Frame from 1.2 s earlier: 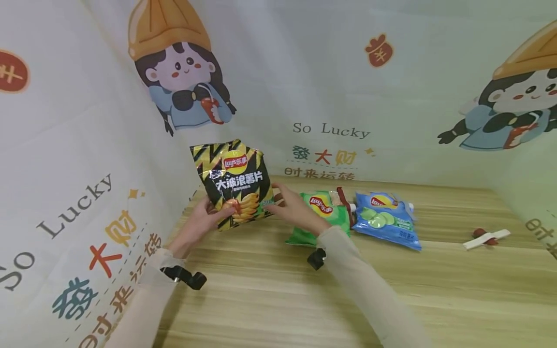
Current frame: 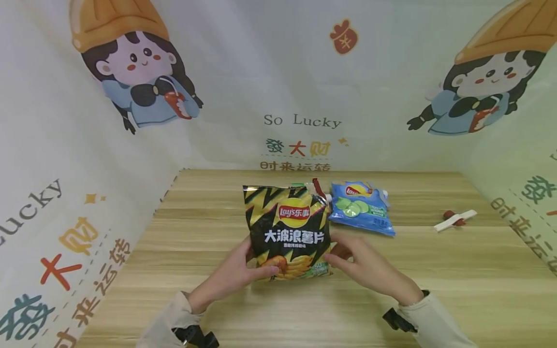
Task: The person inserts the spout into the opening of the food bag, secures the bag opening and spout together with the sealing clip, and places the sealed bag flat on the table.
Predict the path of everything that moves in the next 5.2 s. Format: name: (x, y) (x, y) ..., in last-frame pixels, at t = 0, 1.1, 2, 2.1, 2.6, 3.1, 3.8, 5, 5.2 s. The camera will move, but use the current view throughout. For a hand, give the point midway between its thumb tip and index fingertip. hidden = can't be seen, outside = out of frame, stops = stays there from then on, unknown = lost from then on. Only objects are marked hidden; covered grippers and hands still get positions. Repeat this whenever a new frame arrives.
black and yellow chip bag: (289, 232) (298, 242) stops
red capped spout: (453, 217) (453, 217) hidden hidden hidden (399, 216) (337, 222) (317, 216) (319, 216)
white sealing clip: (455, 220) (455, 220) (455, 220) (447, 227) (439, 222) (397, 218) (332, 226) (305, 205) (308, 204)
left hand: (270, 240) (274, 244) (293, 221) (301, 223) (330, 243) (332, 236) (307, 218) (283, 201) (284, 201)
right hand: (310, 245) (329, 249) (423, 206) (426, 212) (418, 224) (374, 218) (316, 220) (300, 210) (302, 210)

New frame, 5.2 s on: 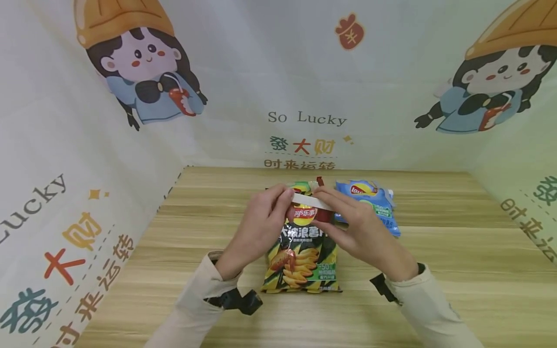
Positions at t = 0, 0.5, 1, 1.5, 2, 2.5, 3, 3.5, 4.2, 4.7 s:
red capped spout: (323, 215) (324, 216) (321, 210) (317, 207) (320, 221) (321, 229) (323, 222) (329, 215) (324, 214) (323, 212)
white sealing clip: (312, 202) (313, 204) (300, 197) (300, 197) (303, 220) (303, 234) (264, 236) (230, 236) (239, 248) (243, 250)
left hand: (287, 199) (297, 201) (291, 196) (288, 194) (287, 213) (275, 215) (235, 223) (209, 226) (215, 236) (219, 247)
right hand: (306, 209) (305, 214) (306, 209) (305, 208) (308, 221) (310, 229) (315, 224) (324, 209) (317, 204) (318, 202)

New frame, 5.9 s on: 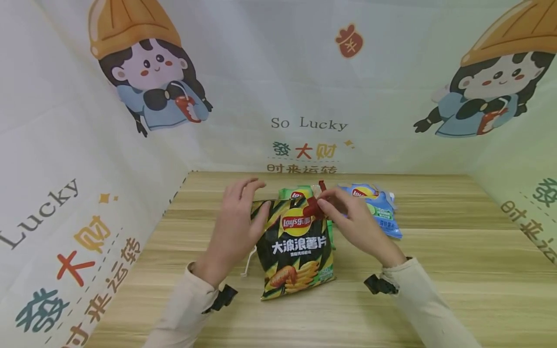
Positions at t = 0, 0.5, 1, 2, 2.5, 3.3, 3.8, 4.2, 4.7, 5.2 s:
black and yellow chip bag: (294, 248) (292, 258) (287, 241) (287, 250) (287, 252) (287, 254) (281, 249) (247, 244) (205, 250) (183, 256)
red capped spout: (313, 208) (307, 214) (325, 202) (320, 223) (322, 222) (324, 224) (314, 216) (273, 206) (227, 206) (205, 211)
white sealing clip: (248, 262) (248, 262) (248, 262) (248, 262) (248, 262) (248, 262) (248, 262) (248, 262) (248, 262) (229, 251)
left hand: (263, 193) (287, 206) (288, 203) (297, 222) (303, 225) (302, 226) (294, 220) (258, 212) (215, 213) (194, 218)
right hand: (308, 200) (304, 207) (318, 197) (307, 222) (307, 224) (306, 227) (312, 228) (294, 237) (256, 246) (251, 260)

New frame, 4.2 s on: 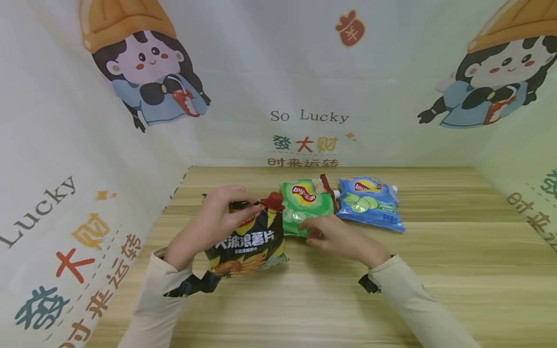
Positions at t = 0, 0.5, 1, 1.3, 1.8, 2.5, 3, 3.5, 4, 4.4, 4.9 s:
black and yellow chip bag: (247, 241) (204, 247) (183, 253) (183, 254) (196, 253) (248, 234) (270, 237) (278, 240) stops
red capped spout: (273, 202) (226, 202) (204, 208) (203, 207) (221, 210) (274, 195) (300, 199) (311, 206) stops
white sealing clip: (240, 253) (240, 253) (226, 252) (223, 263) (235, 253) (322, 209) (333, 211) (312, 218) (298, 215) (305, 215) (306, 210)
left hand: (257, 208) (214, 210) (193, 215) (193, 215) (209, 215) (259, 202) (283, 206) (290, 208) (288, 208) (289, 207) (285, 200)
right hand: (295, 233) (257, 242) (252, 256) (248, 267) (264, 249) (303, 211) (309, 215) (304, 208) (301, 203) (300, 206) (300, 209)

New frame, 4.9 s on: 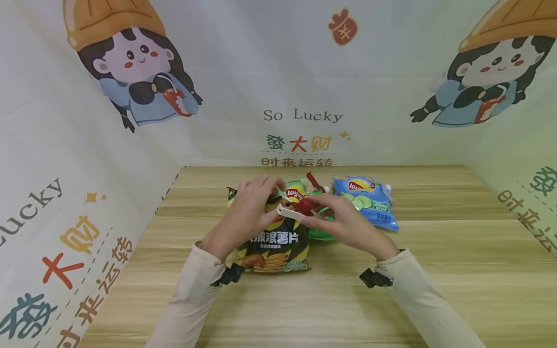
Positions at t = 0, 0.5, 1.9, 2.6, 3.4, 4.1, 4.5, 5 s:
black and yellow chip bag: (272, 237) (270, 237) (272, 242) (273, 245) (272, 251) (271, 248) (270, 240) (246, 238)
red capped spout: (303, 206) (299, 205) (305, 207) (307, 211) (307, 218) (306, 211) (306, 209) (280, 208)
white sealing clip: (292, 214) (287, 213) (289, 206) (290, 208) (290, 217) (290, 212) (290, 208) (264, 206)
left hand: (278, 200) (278, 203) (266, 195) (281, 205) (276, 215) (276, 208) (237, 212) (224, 238)
right hand: (294, 209) (288, 208) (288, 209) (289, 212) (290, 222) (289, 216) (291, 214) (274, 208)

